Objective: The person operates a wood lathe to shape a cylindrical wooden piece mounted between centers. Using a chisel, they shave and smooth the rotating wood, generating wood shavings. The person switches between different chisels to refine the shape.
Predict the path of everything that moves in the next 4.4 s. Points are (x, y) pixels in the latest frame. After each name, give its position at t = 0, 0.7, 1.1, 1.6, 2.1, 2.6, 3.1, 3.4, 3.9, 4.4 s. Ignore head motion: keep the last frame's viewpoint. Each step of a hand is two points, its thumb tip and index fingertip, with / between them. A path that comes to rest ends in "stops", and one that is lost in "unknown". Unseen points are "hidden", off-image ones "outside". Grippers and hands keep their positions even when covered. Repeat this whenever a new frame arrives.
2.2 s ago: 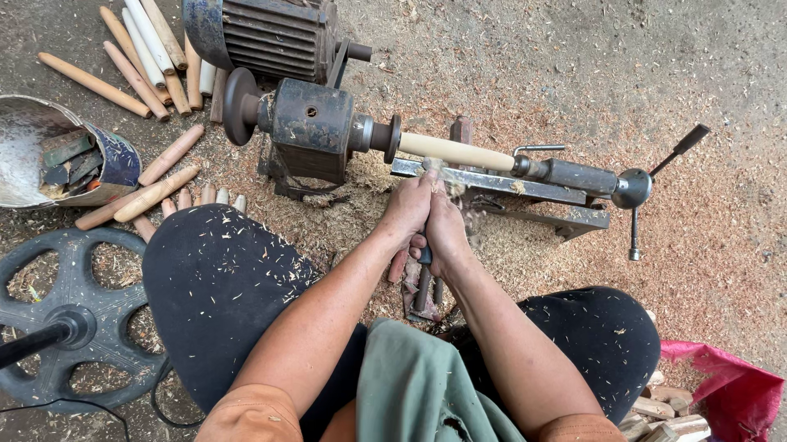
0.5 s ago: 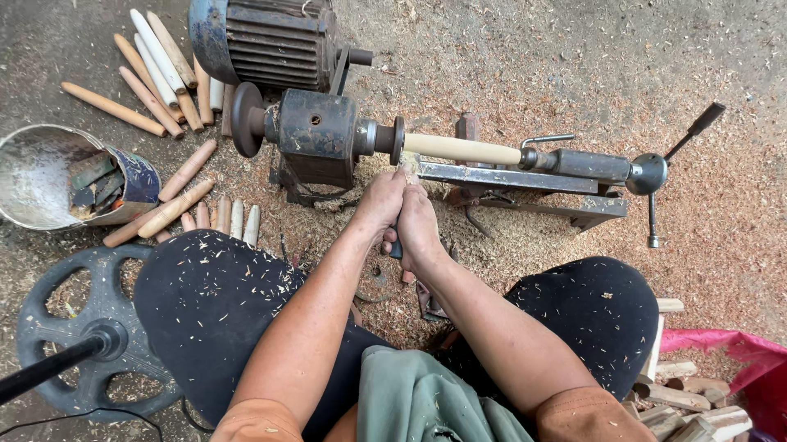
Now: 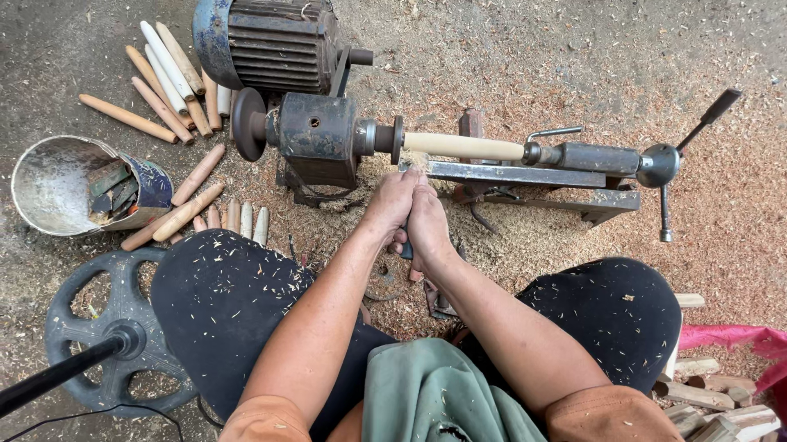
wide chisel with blue handle: (411, 206) (426, 209) (433, 210) (464, 213) (491, 218) (495, 216) (482, 214) (471, 211) (465, 217) (489, 219)
left hand: (412, 167)/(430, 192) (429, 175)/(439, 199) (433, 174)/(443, 200) (465, 173)/(466, 212) (487, 181)/(497, 202) (487, 173)/(497, 202) (478, 171)/(485, 203) (467, 170)/(476, 201) (464, 172)/(477, 203) (486, 174)/(497, 203)
right hand: (422, 180)/(401, 192) (436, 189)/(416, 197) (442, 193)/(423, 195) (475, 194)/(457, 202) (500, 194)/(484, 203) (504, 193)/(488, 203) (490, 190)/(475, 202) (480, 186)/(463, 199) (475, 189)/(455, 203) (499, 188)/(483, 209)

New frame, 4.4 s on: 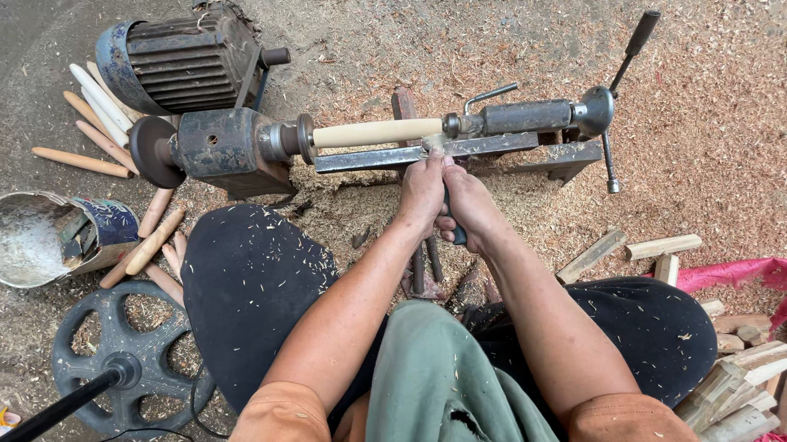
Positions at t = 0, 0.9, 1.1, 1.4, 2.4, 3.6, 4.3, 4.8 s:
wide chisel with blue handle: (446, 193) (462, 187) (464, 187) (460, 187) (418, 191) (381, 192) (348, 197) (348, 202)
left hand: (435, 146)/(455, 173) (446, 143)/(464, 171) (446, 141)/(465, 173) (446, 141)/(465, 173) (411, 141)/(428, 175) (373, 147)/(393, 177) (344, 150)/(366, 180) (344, 156)/(369, 182)
right hand: (448, 159)/(436, 184) (458, 153)/(450, 180) (459, 152)/(452, 182) (458, 150)/(448, 181) (418, 156)/(399, 178) (378, 160)/(363, 181) (350, 167)/(336, 183) (353, 171)/(335, 181)

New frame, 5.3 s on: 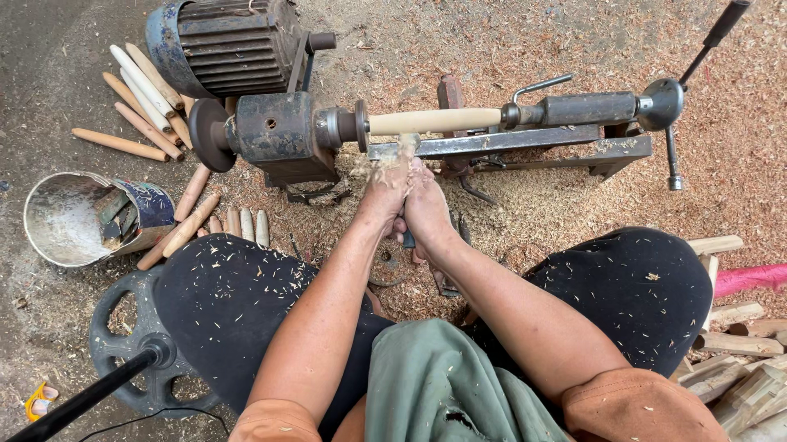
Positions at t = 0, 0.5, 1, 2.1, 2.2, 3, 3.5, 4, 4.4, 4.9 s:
wide chisel with blue handle: (408, 192) (423, 190) (451, 189) (509, 184) (502, 180) (452, 182) (441, 194) (441, 218) (440, 225) (438, 235)
narrow chisel with red handle: (418, 255) (418, 255) (418, 255) (418, 255) (418, 255) (418, 255) (418, 255) (418, 255) (421, 233) (427, 195)
left hand: (406, 145)/(421, 173) (418, 150)/(440, 173) (444, 144)/(463, 172) (498, 134)/(516, 167) (489, 131)/(508, 164) (440, 132)/(457, 169) (421, 150)/(437, 182) (406, 177)/(406, 219) (409, 194)/(403, 219) (424, 176)/(436, 197)
right hand: (414, 167)/(395, 182) (429, 159)/(408, 175) (454, 158)/(431, 175) (511, 146)/(498, 174) (503, 144)/(489, 172) (452, 148)/(431, 166) (434, 165)/(433, 194) (439, 215)/(449, 210) (417, 219)/(428, 211) (440, 198)/(422, 209)

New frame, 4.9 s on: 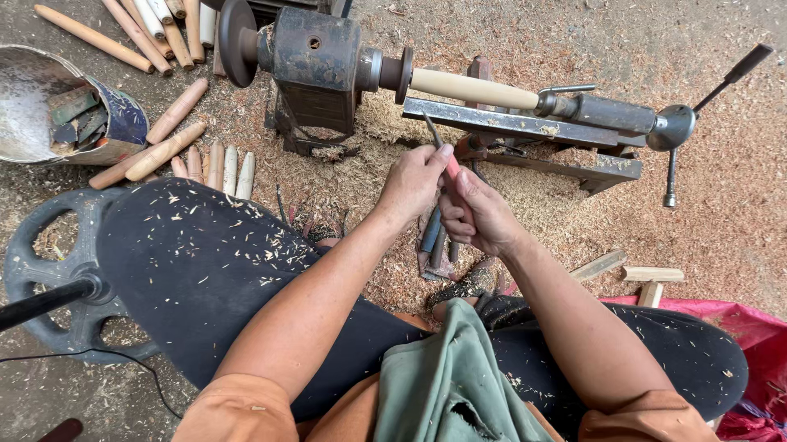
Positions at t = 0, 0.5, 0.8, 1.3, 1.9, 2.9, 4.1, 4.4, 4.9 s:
narrow chisel with red handle: (450, 165) (436, 140) (438, 135) (436, 135) (431, 135) (452, 125) (449, 133) (449, 179) hidden
left hand: (448, 146)/(451, 173) (427, 110)/(446, 133) (428, 109)/(442, 131) (426, 109)/(441, 135) (424, 109)/(433, 138) (440, 100)/(457, 136) (442, 103)/(456, 148) (447, 133)/(423, 176) (471, 129)/(443, 162)
right hand: (461, 171)/(439, 179) (443, 127)/(431, 149) (445, 121)/(431, 146) (444, 122)/(429, 144) (440, 125)/(428, 150) (459, 112)/(458, 145) (455, 116)/(458, 154) (450, 172)/(451, 195) (439, 213)/(448, 209)

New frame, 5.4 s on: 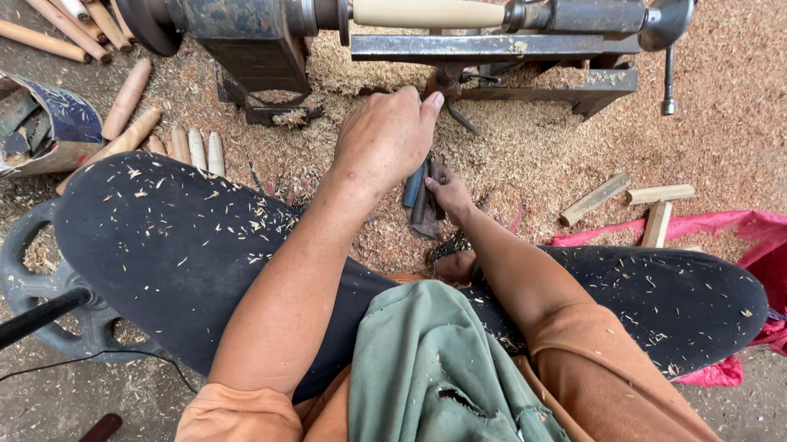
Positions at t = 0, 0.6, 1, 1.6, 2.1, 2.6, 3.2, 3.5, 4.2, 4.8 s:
wide chisel with blue handle: (414, 183) (414, 183) (418, 178) hidden hidden (367, 173) stops
slim dark metal chisel: (433, 190) (433, 190) (430, 188) (427, 185) (424, 183) (584, 121) (693, 24) outside outside outside
left hand: (437, 103)/(415, 135) (441, 97)/(419, 126) (438, 97)/(416, 124) (441, 94)/(418, 119) (443, 100)/(418, 118) (475, 104)/(471, 130) (483, 79)/(499, 98) (487, 80)/(503, 101) (487, 80)/(506, 98) (481, 77)/(498, 100)
right hand: (429, 181)/(430, 177) (433, 183)/(441, 167) (407, 191)/(432, 183) (424, 192)/(432, 186) (411, 194)/(413, 196) (492, 140)/(471, 142) (499, 95)/(492, 114) (505, 92)/(496, 113) (502, 98)/(496, 118) (499, 93)/(487, 115)

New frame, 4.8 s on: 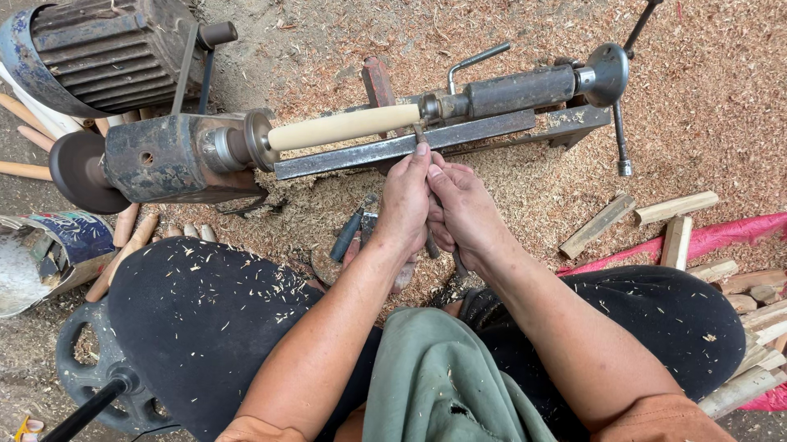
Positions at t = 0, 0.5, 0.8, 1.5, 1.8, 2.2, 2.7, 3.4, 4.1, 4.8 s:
right hand: (432, 166)/(422, 192) (431, 164)/(423, 189) (434, 163)/(428, 187) (432, 160)/(430, 186) (430, 160)/(425, 182) (433, 159)/(428, 184) (433, 159)/(432, 186) (431, 156)/(424, 180) (431, 156)/(428, 186) (429, 155)/(421, 175)

